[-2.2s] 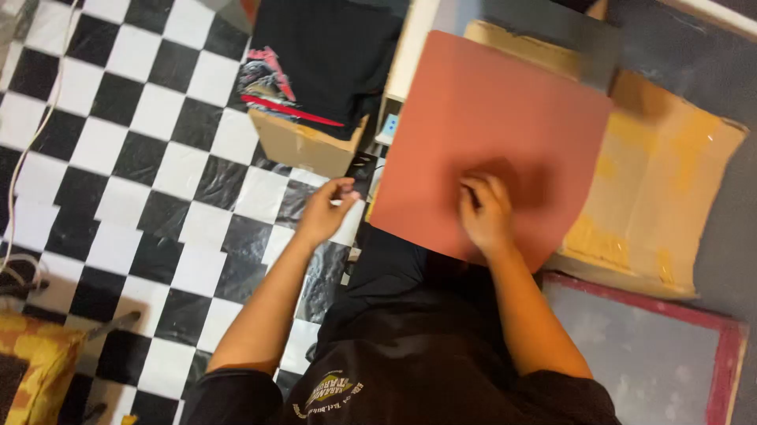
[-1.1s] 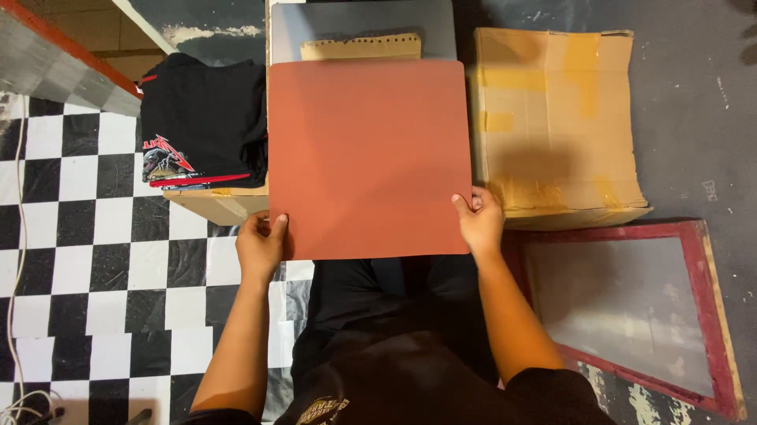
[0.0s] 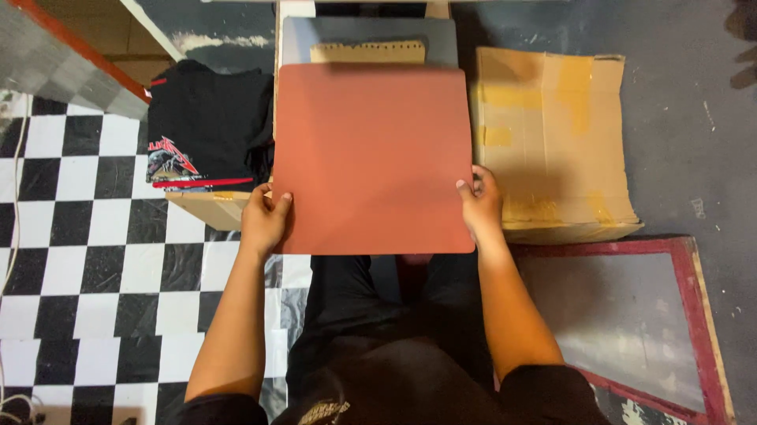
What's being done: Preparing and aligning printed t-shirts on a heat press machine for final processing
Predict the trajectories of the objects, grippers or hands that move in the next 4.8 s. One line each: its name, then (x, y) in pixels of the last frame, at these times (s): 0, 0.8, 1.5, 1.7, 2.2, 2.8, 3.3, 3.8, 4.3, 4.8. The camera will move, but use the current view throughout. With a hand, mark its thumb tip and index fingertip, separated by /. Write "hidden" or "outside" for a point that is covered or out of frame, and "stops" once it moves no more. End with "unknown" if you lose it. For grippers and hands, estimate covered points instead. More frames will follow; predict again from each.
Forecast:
red-brown silicone mat: (374, 159) (370, 119) (371, 122) (372, 121) (371, 122) (370, 129) (374, 148) (372, 155) (373, 121) (374, 136)
yellow speckled foam pad with cardboard: (371, 148) (374, 224) (374, 224) (374, 224) (374, 224) (374, 224) (374, 224) (377, 242) (376, 209) (377, 221)
left hand: (287, 198)/(275, 189) (273, 153)/(265, 138) (282, 187)/(275, 192) (284, 189)/(276, 194) (279, 193)/(277, 204) (278, 201)/(278, 214) (284, 219)/(276, 231) (284, 230)/(273, 239) (281, 185)/(270, 195) (299, 227)/(271, 198)
right hand: (461, 185)/(471, 170) (464, 142)/(472, 124) (452, 174)/(470, 167) (452, 177)/(472, 176) (456, 191)/(471, 190) (459, 196)/(471, 197) (462, 218)/(465, 220) (464, 228)/(470, 227) (464, 186)/(473, 188) (454, 220)/(466, 205)

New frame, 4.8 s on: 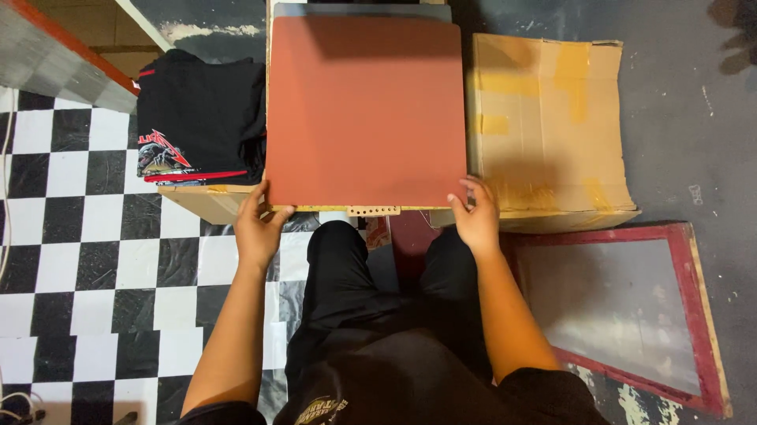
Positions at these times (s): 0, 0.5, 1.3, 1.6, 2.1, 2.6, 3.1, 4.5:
red-brown silicone mat: (365, 112) (364, 96) (364, 107) (362, 108) (362, 102) (360, 98) (358, 97) (366, 108)
left hand: (293, 209)/(263, 180) (272, 180)/(257, 170) (277, 189)/(259, 188) (269, 178)/(250, 176) (322, 176)/(318, 179) (324, 169)/(316, 170) (322, 183)/(312, 180) (280, 183)/(268, 178)
right hand: (450, 198)/(462, 182) (451, 178)/(468, 168) (376, 218)/(381, 201) (368, 212)/(372, 198) (370, 208)/(366, 205) (370, 192)/(372, 199) (374, 205)/(375, 206) (454, 172)/(467, 169)

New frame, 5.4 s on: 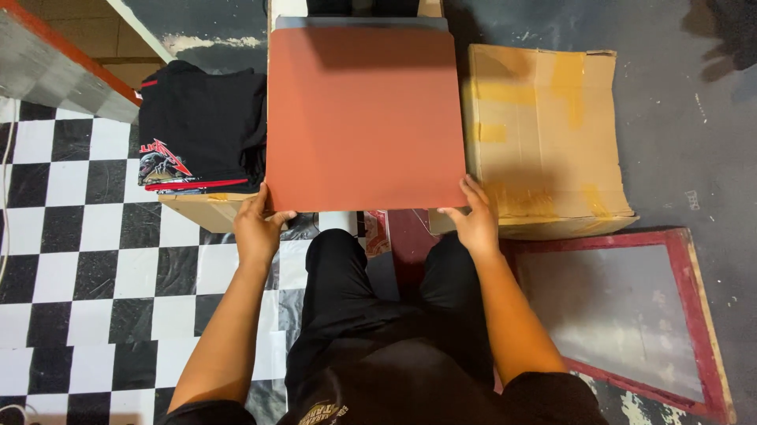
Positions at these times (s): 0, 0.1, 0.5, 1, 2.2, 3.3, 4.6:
red-brown silicone mat: (364, 119) (366, 117) (362, 104) (362, 107) (306, 116) stops
stack of folded printed t-shirts: (202, 128) (202, 128) (202, 128) (202, 128) (139, 104) (130, 111) outside
left hand: (296, 214)/(263, 183) (297, 210)/(265, 181) (301, 202)/(265, 179) (284, 187)/(267, 187) (131, 169)/(118, 170) (120, 166)/(132, 167) outside
right hand: (439, 208)/(461, 179) (440, 208)/(460, 179) (436, 201)/(464, 172) (451, 183)/(462, 179) (214, 155)/(227, 147) (211, 158)/(232, 162) (39, 186)/(48, 185)

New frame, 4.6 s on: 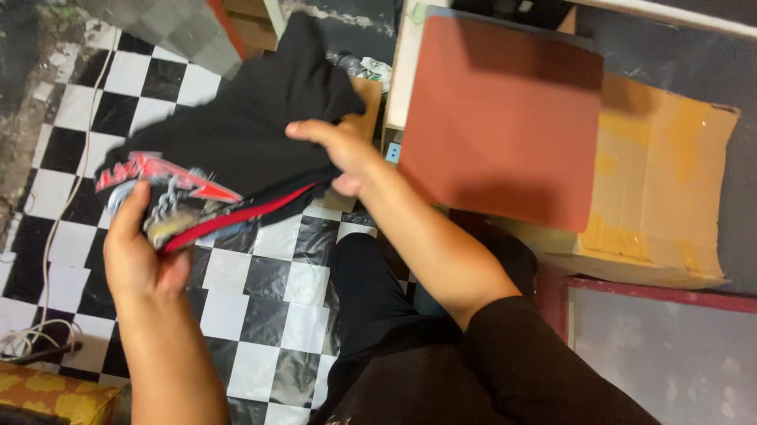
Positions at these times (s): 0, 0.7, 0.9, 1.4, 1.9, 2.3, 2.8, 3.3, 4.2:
stack of folded printed t-shirts: (242, 142) (521, 118) (512, 116) (509, 127) (528, 131) (527, 127) (544, 138) (543, 127) (538, 134)
left hand: (142, 192)/(147, 188) (424, 165)/(413, 160) (419, 154)/(402, 147) (450, 141)/(426, 131) (450, 144)/(422, 143) (457, 155)/(433, 152) (469, 182)/(439, 177) (467, 170)/(442, 169) (466, 179)/(438, 180)
right hand: (299, 132)/(291, 130) (529, 165)/(536, 168) (530, 171)/(532, 179) (536, 172)/(550, 172) (552, 177)/(566, 176) (552, 168)/(571, 166) (561, 189)/(573, 200) (552, 188)/(567, 179) (551, 183)/(569, 182)

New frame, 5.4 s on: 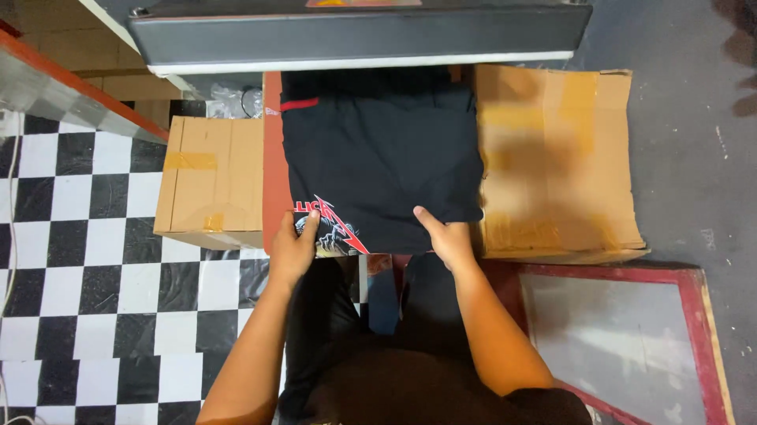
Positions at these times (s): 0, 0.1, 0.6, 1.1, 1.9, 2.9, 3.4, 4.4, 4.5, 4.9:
stack of folded printed t-shirts: (382, 158) (381, 159) (391, 144) (384, 149) (380, 151) (381, 158) (384, 152) (379, 157) stops
left hand: (320, 214)/(309, 228) (316, 211)/(308, 227) (315, 231)/(305, 230) (295, 227)/(294, 229) (291, 213)/(276, 200) (289, 233)/(291, 224) (304, 224)/(290, 215) (306, 212)/(301, 209) (312, 206)/(308, 199) (316, 235)/(303, 228)
right hand: (421, 203)/(431, 193) (418, 206)/(431, 195) (437, 225)/(458, 215) (400, 237)/(397, 220) (429, 221)/(424, 208) (445, 229)/(446, 223) (458, 216)/(468, 218) (369, 254)/(385, 220) (337, 246)/(342, 213) (363, 196)/(368, 185)

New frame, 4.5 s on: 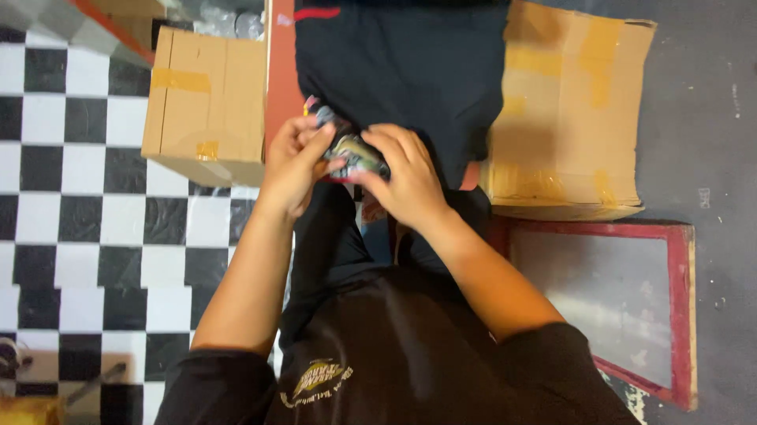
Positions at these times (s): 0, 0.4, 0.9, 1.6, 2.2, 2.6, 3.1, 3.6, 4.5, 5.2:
left hand: (326, 129)/(320, 125) (323, 169)/(309, 162) (342, 174)/(330, 169) (352, 143)/(344, 138) (316, 163)/(305, 154) (326, 163)/(316, 157) (343, 130)/(331, 124) (324, 172)/(308, 161) (322, 159)/(308, 152) (339, 136)/(326, 119)
right hand: (352, 172)/(361, 134) (380, 124)/(386, 112) (394, 116)/(375, 112) (346, 157)/(357, 133) (398, 118)/(407, 116) (371, 145)/(373, 152) (348, 144)/(357, 147) (386, 124)/(402, 133) (387, 128)/(398, 105) (350, 147)/(353, 132)

